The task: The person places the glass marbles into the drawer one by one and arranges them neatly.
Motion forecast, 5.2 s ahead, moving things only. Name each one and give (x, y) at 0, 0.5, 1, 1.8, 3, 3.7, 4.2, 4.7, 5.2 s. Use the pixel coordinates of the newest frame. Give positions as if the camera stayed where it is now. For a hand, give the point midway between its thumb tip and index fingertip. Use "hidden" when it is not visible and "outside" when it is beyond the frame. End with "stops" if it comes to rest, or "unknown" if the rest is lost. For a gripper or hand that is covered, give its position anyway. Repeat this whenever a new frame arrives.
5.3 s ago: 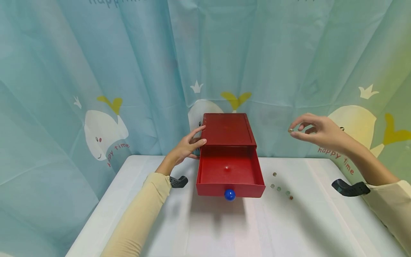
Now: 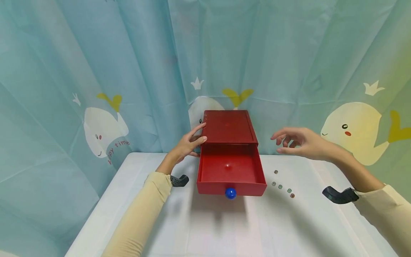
reddish-brown glass marble: (292, 196) (292, 196) (292, 196) (292, 196) (293, 195) (292, 194) (293, 194) (295, 190) (298, 177)
right hand: (276, 147) (284, 160) (288, 174) (293, 192) (294, 196) (293, 196) (295, 196) (296, 192) (300, 179)

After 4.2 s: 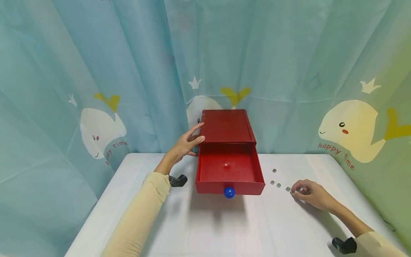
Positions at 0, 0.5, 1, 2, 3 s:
reddish-brown glass marble: (292, 192) (293, 188) (296, 175) (298, 145) (293, 127)
right hand: (293, 194) (294, 191) (298, 178) (299, 148) (296, 131)

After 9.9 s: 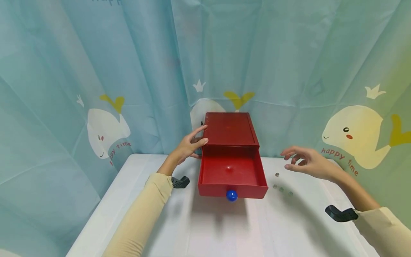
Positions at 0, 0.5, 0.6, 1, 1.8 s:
right hand: (284, 163) (288, 174) (289, 176) (291, 183) (291, 192)

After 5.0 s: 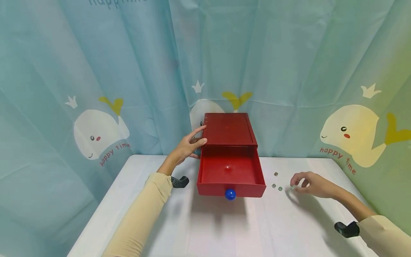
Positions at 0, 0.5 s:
pale green glass marble: (292, 187) (293, 174)
right hand: (294, 189) (294, 178)

